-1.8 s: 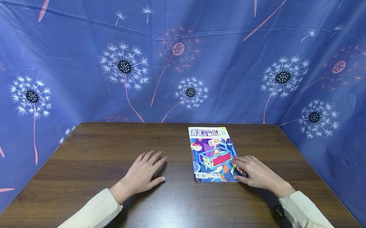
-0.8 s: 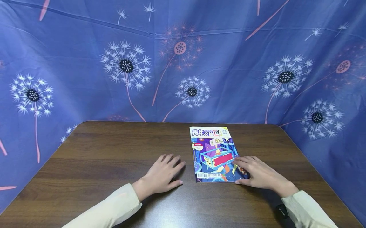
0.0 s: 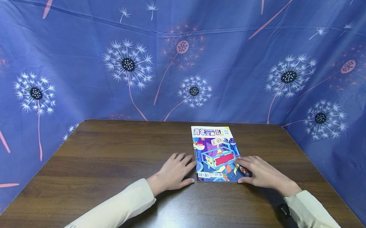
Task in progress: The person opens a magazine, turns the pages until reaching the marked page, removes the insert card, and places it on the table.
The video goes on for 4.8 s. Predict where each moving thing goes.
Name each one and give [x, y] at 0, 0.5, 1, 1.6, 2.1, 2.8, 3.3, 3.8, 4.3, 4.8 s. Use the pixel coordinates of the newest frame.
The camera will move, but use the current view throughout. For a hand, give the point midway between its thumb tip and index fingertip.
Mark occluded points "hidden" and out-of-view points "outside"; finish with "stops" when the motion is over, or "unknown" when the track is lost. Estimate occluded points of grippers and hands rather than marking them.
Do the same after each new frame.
left hand: [199, 172] [206, 173] [208, 175] [208, 175] [208, 174] [210, 176] [209, 174] [209, 173] stops
right hand: [240, 173] [241, 173] [241, 172] [242, 172] [242, 172] [243, 165] [245, 161] [248, 156] [247, 158] [241, 168]

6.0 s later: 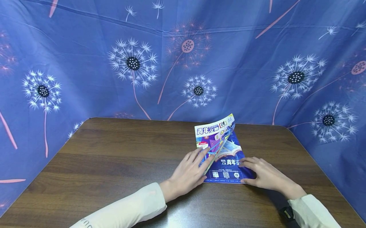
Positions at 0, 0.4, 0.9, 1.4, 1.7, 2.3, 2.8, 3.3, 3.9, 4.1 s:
colorful magazine: [220, 154] [220, 154] [219, 154] [216, 153] [212, 152] [200, 151] [198, 153] stops
left hand: [214, 168] [216, 169] [213, 169] [208, 171] [209, 172] [205, 174] [206, 176] stops

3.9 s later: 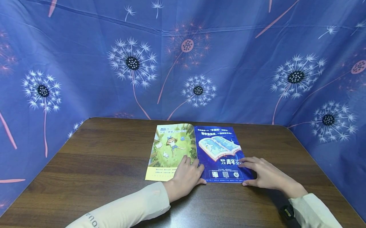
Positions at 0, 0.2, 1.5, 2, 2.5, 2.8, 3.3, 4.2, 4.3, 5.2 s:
left hand: [207, 177] [207, 177] [207, 178] [208, 177] [208, 174] [208, 174] [205, 173] [207, 164] [207, 163] [211, 168]
right hand: [245, 177] [245, 177] [247, 170] [246, 166] [247, 162] [248, 157] [247, 159] [243, 171] [243, 171] [243, 175]

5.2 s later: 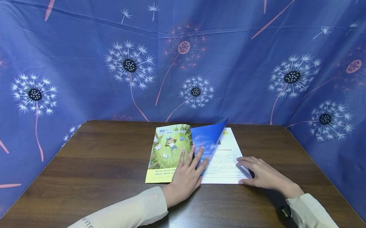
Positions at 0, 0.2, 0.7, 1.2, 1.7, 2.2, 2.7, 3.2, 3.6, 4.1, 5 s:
left hand: [210, 169] [210, 170] [208, 171] [207, 171] [207, 172] [207, 178] stops

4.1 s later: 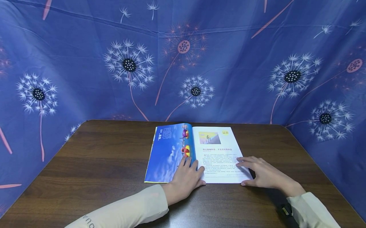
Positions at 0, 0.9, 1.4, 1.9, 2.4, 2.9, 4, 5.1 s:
left hand: [207, 178] [208, 179] [208, 179] [209, 177] [207, 176] [206, 174] [206, 163] [210, 169]
right hand: [243, 177] [246, 175] [245, 169] [245, 165] [247, 159] [247, 156] [242, 172] [242, 175]

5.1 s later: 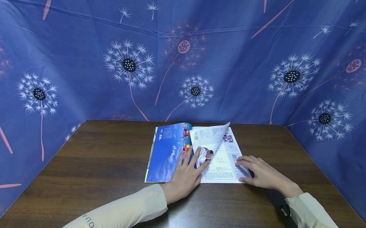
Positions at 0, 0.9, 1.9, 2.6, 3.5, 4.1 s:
left hand: [210, 169] [207, 169] [210, 175] [208, 174] [205, 176] [206, 177]

